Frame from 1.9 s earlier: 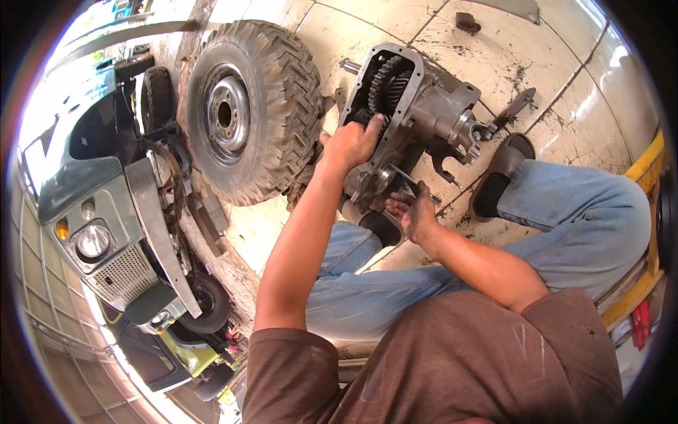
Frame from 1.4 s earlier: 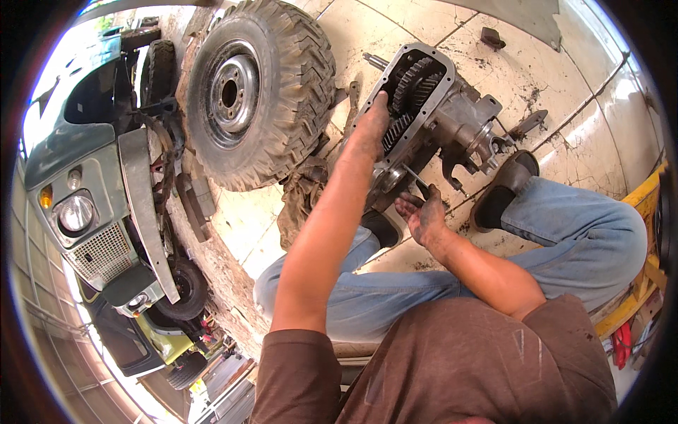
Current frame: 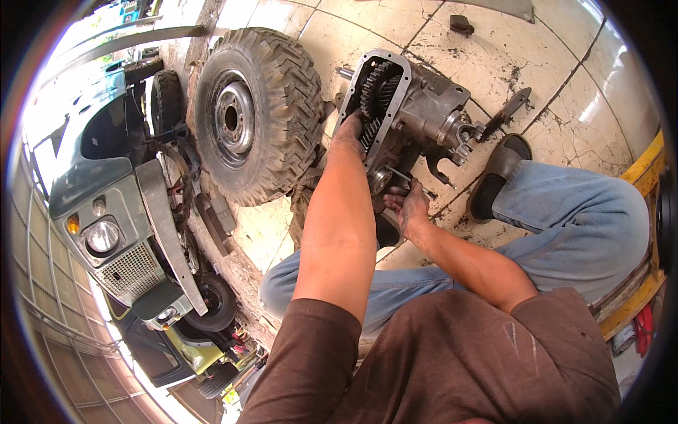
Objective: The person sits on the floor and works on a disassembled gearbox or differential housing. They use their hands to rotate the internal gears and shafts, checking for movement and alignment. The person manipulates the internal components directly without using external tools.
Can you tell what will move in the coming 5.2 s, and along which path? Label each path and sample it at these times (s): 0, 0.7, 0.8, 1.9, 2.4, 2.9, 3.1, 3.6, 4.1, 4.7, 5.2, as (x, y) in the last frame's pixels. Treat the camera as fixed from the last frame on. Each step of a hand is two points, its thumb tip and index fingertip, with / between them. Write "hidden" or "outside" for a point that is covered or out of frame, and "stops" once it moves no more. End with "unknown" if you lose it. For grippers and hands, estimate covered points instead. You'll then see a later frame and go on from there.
helical gear cluster: (370, 131) (371, 132) (370, 131) (381, 139) (381, 139) (381, 139) (381, 139) (381, 139) (381, 139) (386, 139) (392, 142)
left hand: (361, 111)/(373, 118) (360, 107)/(369, 115) (361, 107)/(369, 115) (324, 115)/(341, 128) (343, 115)/(367, 137) (343, 118)/(367, 135) (345, 119)/(365, 129) (353, 145)/(363, 153) (365, 156)/(374, 156) (370, 159)/(381, 157) (371, 165)/(379, 169)
right hand: (415, 178)/(401, 184) (416, 178)/(396, 183) (415, 178)/(397, 183) (407, 175)/(408, 187) (415, 181)/(414, 178) (412, 181)/(409, 176) (413, 180)/(410, 175) (412, 178)/(411, 177) (411, 181)/(409, 176) (413, 177)/(415, 176) (414, 182)/(416, 184)

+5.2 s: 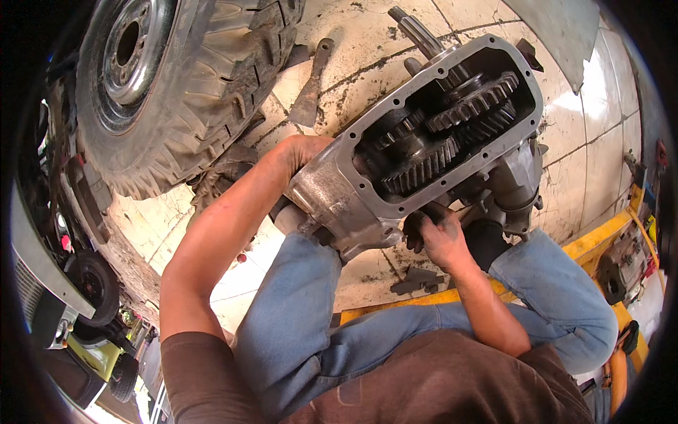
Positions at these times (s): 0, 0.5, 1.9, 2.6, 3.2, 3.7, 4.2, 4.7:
thin metal rod: hidden hidden hidden hidden hidden hidden (448, 212) (421, 206)
left hand: (350, 169)/(356, 175) (345, 167)/(356, 173) (363, 173)/(374, 171) (365, 174)/(377, 170) (365, 178)/(378, 171) (383, 176)/(388, 171) (388, 176)/(393, 166) (395, 173)/(401, 158)
right hand: (417, 216)/(409, 211) (417, 210)/(409, 207) (418, 210)/(413, 203) (414, 205)/(411, 199) (414, 206)/(411, 200) (415, 206)/(411, 197) (433, 216)/(437, 215) (418, 215)/(426, 184)

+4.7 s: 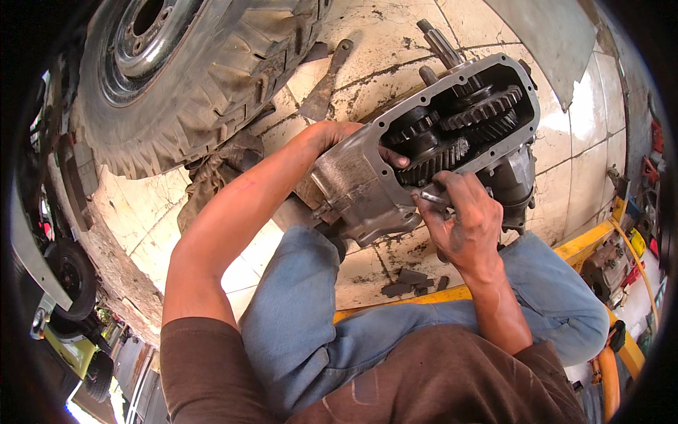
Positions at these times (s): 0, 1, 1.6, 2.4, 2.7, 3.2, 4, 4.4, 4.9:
thin metal rod: (432, 197) (456, 171) (444, 175) (430, 180) (428, 178) (478, 183) (565, 198) (639, 299) (655, 247)
left hand: (408, 167)/(408, 157) (396, 161)/(391, 140) (409, 201)/(405, 190) (418, 201)/(418, 184) (421, 189)/(408, 176) (419, 178)/(414, 158) (325, 139)/(309, 115) (228, 369)/(199, 288) (459, 407)/(402, 331)
right hand: (428, 206)/(439, 177) (485, 183)/(483, 174) (470, 190)/(473, 183) (462, 189)/(458, 178) (460, 190)/(456, 179) (468, 189)/(466, 180) (558, 212)/(562, 190) (630, 319)/(637, 275) (644, 280)/(641, 222)

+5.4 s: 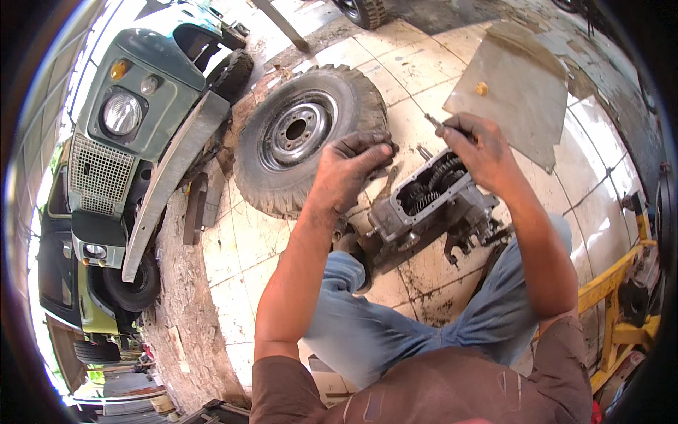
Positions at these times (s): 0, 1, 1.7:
thin metal rod: (436, 124) (448, 133) (455, 130)
left hand: (387, 150)/(386, 140) (413, 159)/(415, 146) (420, 159)/(417, 146)
right hand: (447, 133)/(446, 134) (429, 149)/(428, 153) (440, 147)/(433, 146)

